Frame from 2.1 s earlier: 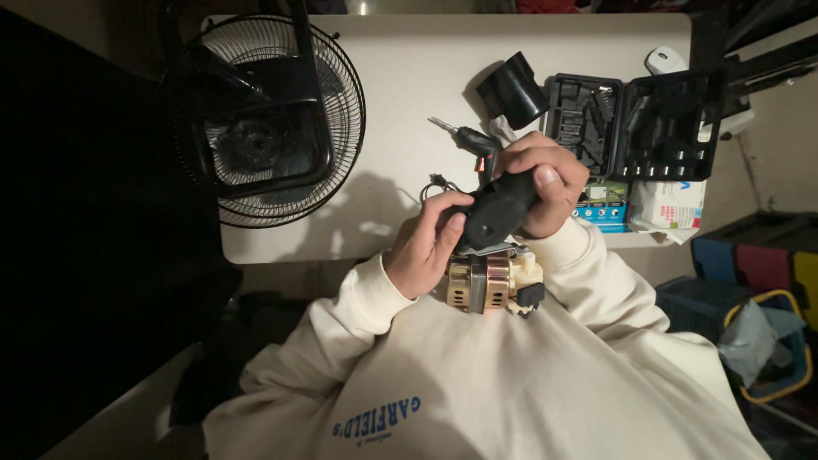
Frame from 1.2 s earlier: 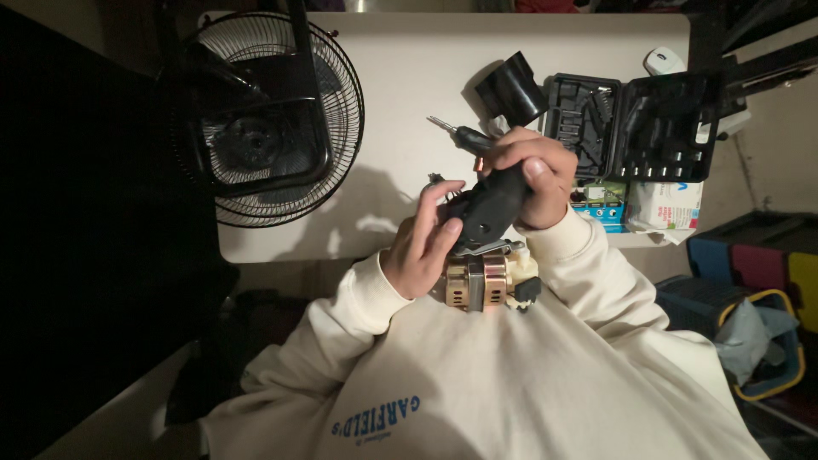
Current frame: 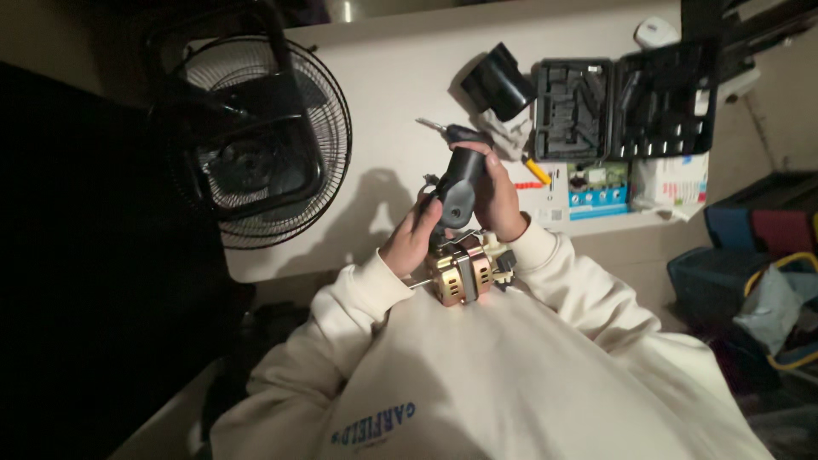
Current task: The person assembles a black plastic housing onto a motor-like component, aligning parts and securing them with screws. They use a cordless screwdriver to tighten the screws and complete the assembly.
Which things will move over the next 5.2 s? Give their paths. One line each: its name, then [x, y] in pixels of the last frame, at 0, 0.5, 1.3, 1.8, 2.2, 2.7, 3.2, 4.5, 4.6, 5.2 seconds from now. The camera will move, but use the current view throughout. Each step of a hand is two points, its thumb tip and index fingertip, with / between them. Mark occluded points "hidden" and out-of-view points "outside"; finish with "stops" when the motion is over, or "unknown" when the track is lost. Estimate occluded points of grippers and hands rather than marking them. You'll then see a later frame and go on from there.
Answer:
black plastic neck housing: [459, 189] [465, 191] [426, 187] [466, 182] [488, 185] [500, 183] [474, 178] [527, 237] stops
metal fan motor: [464, 272] [468, 264] [454, 255] [482, 249] [496, 254] [501, 254] [480, 256] [453, 189] [453, 184] [451, 178]
long silver bolt: hidden hidden hidden hidden [581, 181] [561, 181] [503, 188] [501, 195] [501, 196] [506, 204]
left hand: [435, 204]/[450, 203] [434, 192]/[467, 199] [398, 197]/[459, 220] [437, 187]/[492, 219] [455, 190]/[503, 206] [470, 184]/[512, 191] [446, 184]/[489, 195] [475, 234]/[481, 201] [476, 217]/[487, 197] [474, 216]/[496, 188]
right hand: [494, 156]/[461, 148] [501, 161]/[475, 153] [550, 190]/[549, 185] [559, 167]/[569, 163] [569, 168]/[571, 168] [559, 196]/[569, 158] [508, 198]/[515, 177] [510, 198]/[512, 177] [502, 200]/[495, 181] [517, 193]/[495, 184]

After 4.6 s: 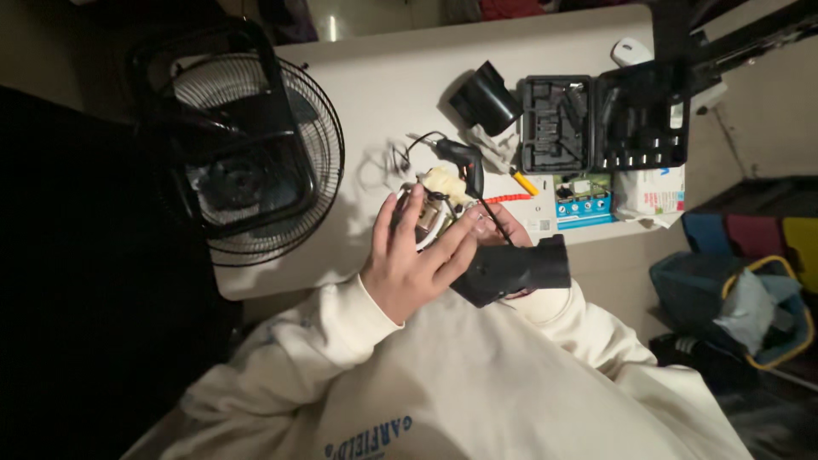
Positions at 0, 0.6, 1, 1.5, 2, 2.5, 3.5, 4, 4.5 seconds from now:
black plastic neck housing: [509, 270] [507, 266] [416, 197] [441, 224] [449, 224] [452, 224] [449, 224] [454, 219] [457, 210]
metal fan motor: [432, 211] [429, 205] [444, 258] [460, 303] stops
long silver bolt: [480, 219] [484, 230] [487, 238] [462, 250] [456, 250] [456, 250] [453, 248] [453, 262] [458, 254]
left hand: [453, 247]/[463, 230] [452, 247]/[472, 220] [442, 294]/[452, 226] [456, 330]/[477, 268] [463, 328]/[481, 279] [463, 329]/[483, 269] [454, 325]/[476, 291] [438, 257]/[457, 250] [440, 245]/[442, 235]
right hand: [481, 223]/[475, 203] [495, 216]/[473, 207] [490, 245]/[504, 226] [481, 263]/[485, 249] [484, 280]/[466, 256] [459, 270]/[473, 254] [466, 267]/[464, 253] [459, 269]/[465, 259] [464, 265]/[458, 252]

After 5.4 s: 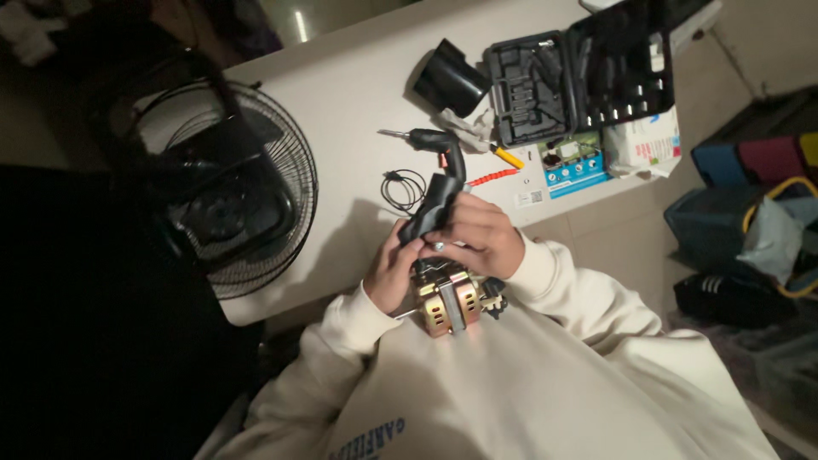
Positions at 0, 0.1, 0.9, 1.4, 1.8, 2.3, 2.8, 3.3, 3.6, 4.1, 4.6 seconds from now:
black plastic neck housing: [431, 210] [433, 211] [456, 217] [454, 218] [414, 224] [400, 237] [386, 254] [388, 255] [391, 261] [391, 257] [369, 266]
metal fan motor: [451, 303] [452, 302] [468, 294] [466, 298] [431, 305] [429, 313] [411, 354] [419, 351] [420, 357] [420, 350] [399, 372]
long silver bolt: [438, 245] [437, 242] [452, 246] [450, 250] [405, 253] [387, 267] [354, 278] [357, 282] [359, 290] [361, 285] hidden
small silver nut: hidden hidden hidden hidden [447, 247] [437, 261] [456, 238] [445, 257] [439, 269] [432, 250] hidden
left hand: [420, 241]/[428, 235] [419, 241]/[430, 232] [459, 256]/[453, 219] [459, 270]/[451, 224] [404, 261]/[416, 223] [384, 282]/[404, 237] [330, 275]/[406, 250] [334, 281]/[413, 275] [335, 286]/[420, 285] [336, 285]/[426, 294] [334, 283]/[410, 303]
right hand: [430, 254]/[436, 237] [433, 254]/[445, 237] [527, 185]/[525, 176] [487, 217]/[480, 215] [456, 251]/[447, 250] [454, 260]/[447, 258] [459, 243]/[461, 232] [451, 293]/[453, 282] [438, 271]/[439, 259] [434, 254]/[433, 241] [416, 281]/[407, 269]

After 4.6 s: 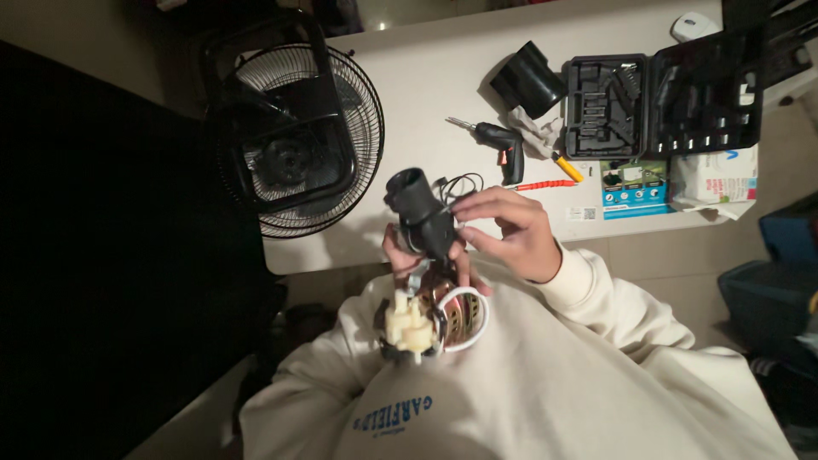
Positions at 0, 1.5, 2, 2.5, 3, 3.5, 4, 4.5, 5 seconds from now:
black plastic neck housing: [422, 213] [427, 214] [415, 208] [414, 204] [407, 215] [379, 192] [390, 190] [342, 214] [289, 224]
metal fan motor: [428, 319] [424, 316] [412, 312] [424, 309] [428, 316] [429, 266] [430, 248] [394, 274] [342, 279]
long silver bolt: hidden [403, 228] hidden hidden hidden [361, 221] [375, 217] [333, 241] [280, 249]
black cordless screwdriver: [501, 139] [501, 139] [501, 139] [501, 139] [501, 139] [495, 139] [537, 136] [513, 144] [500, 129]
left hand: [384, 223]/[454, 256] [395, 219]/[463, 231] [399, 211]/[455, 232] [391, 209]/[454, 221] [388, 237]/[449, 241] [342, 226]/[413, 203] [357, 223]/[406, 221] [319, 246]/[370, 216] [271, 256]/[315, 226]
right hand: [467, 233]/[462, 217] [462, 256]/[453, 236] [456, 243]/[454, 229] [461, 239]/[451, 224] [546, 191]/[545, 185] [485, 168]/[518, 145] [528, 174]/[549, 152] [505, 167]/[525, 159] [393, 197]/[384, 182]

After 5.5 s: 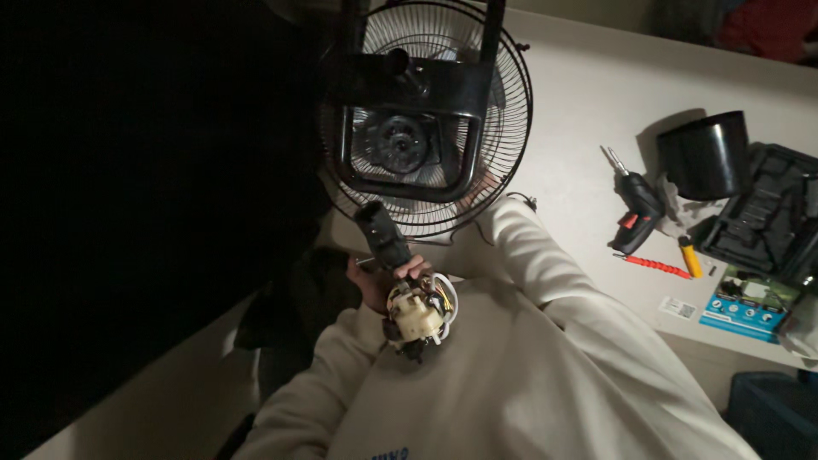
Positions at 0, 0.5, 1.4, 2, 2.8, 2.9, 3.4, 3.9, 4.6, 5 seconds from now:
black plastic neck housing: [382, 235] [385, 230] [541, 263] [643, 307] [655, 321] [653, 319] [662, 320] [610, 282] [606, 293] [595, 283]
metal fan motor: [419, 314] [417, 305] [548, 366] [602, 425] [604, 439] [600, 437] [608, 439] [563, 399] [552, 401] [542, 391]
long silver bolt: [364, 261] [366, 255] [510, 284] [601, 317] [613, 323] [609, 321] [615, 323] [572, 284] [570, 292] [560, 283]
small silver nut: hidden hidden [622, 277] [710, 375] [716, 385] [714, 391] [712, 383] hidden hidden hidden
black fan grille with base: [422, 119] [427, 109] [474, 128] stops
left hand: [351, 260]/[403, 255] [350, 250]/[411, 239] [488, 274]/[563, 298] [589, 302]/[670, 354] [604, 304]/[693, 340] [598, 303]/[687, 332] [599, 304]/[691, 344] [558, 274]/[630, 304] [559, 280]/[624, 317] [553, 274]/[611, 295]
right hand: [438, 180]/[432, 157] [437, 188]/[432, 170] [618, 289]/[649, 273] [707, 385]/[738, 374] [713, 390]/[741, 397] [712, 399]/[733, 404] [708, 390]/[734, 394] [694, 399]/[718, 391] [699, 403]/[725, 399] [690, 400]/[712, 404]

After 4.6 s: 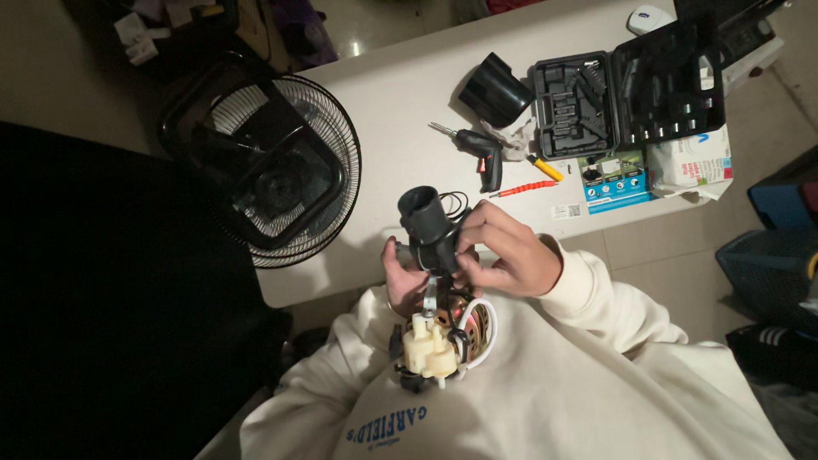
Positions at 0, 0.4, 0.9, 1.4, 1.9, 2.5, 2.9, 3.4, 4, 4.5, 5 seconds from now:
right hand: [461, 260]/[463, 245] [463, 263]/[465, 255] [463, 258]/[468, 247] [460, 258]/[461, 249] [464, 258]/[464, 249] [462, 262]/[459, 251] [454, 265]/[458, 265] [465, 259]/[461, 253] [468, 265]/[469, 253] stops

